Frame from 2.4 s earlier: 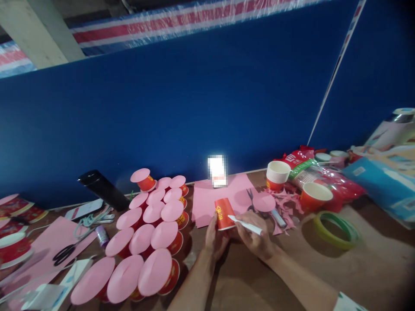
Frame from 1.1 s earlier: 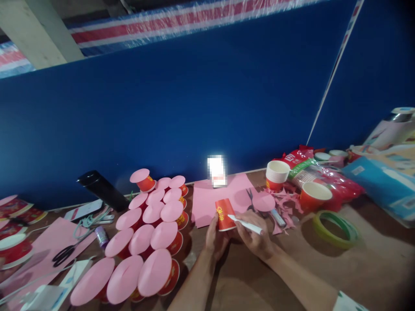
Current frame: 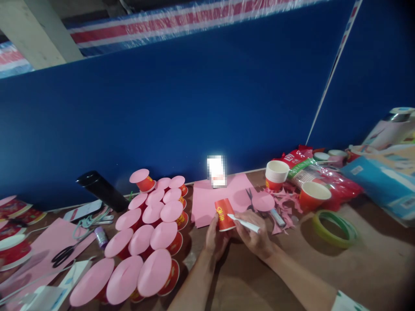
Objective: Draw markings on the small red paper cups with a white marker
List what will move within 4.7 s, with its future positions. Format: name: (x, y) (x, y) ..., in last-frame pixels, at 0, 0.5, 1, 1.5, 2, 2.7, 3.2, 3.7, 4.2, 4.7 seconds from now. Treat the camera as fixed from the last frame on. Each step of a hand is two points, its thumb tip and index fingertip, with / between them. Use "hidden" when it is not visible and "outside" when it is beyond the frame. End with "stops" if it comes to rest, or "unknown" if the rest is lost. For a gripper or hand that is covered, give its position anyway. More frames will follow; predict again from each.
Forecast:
red paper cup with yellow logo: (225, 215) (225, 215) (225, 215) (225, 214) (225, 215) (219, 211) (216, 208) (217, 210) (220, 211) (221, 210)
white marker: (244, 223) (244, 223) (244, 223) (245, 223) (246, 221) (244, 213) (239, 216) (238, 217) (241, 216) (241, 215)
left hand: (218, 213)/(229, 210) (218, 213)/(229, 210) (219, 212)/(228, 212) (218, 212)/(228, 212) (218, 213)/(229, 210) (212, 211)/(218, 206) (209, 209)/(218, 205) (212, 213)/(217, 206) (227, 222)/(219, 207) (229, 220)/(217, 207)
right hand: (238, 221)/(234, 218) (238, 221)/(234, 219) (238, 221)/(235, 220) (238, 221)/(236, 220) (241, 218)/(237, 219) (239, 212)/(235, 205) (234, 216)/(230, 209) (234, 216)/(228, 208) (236, 214)/(230, 208) (237, 214)/(231, 207)

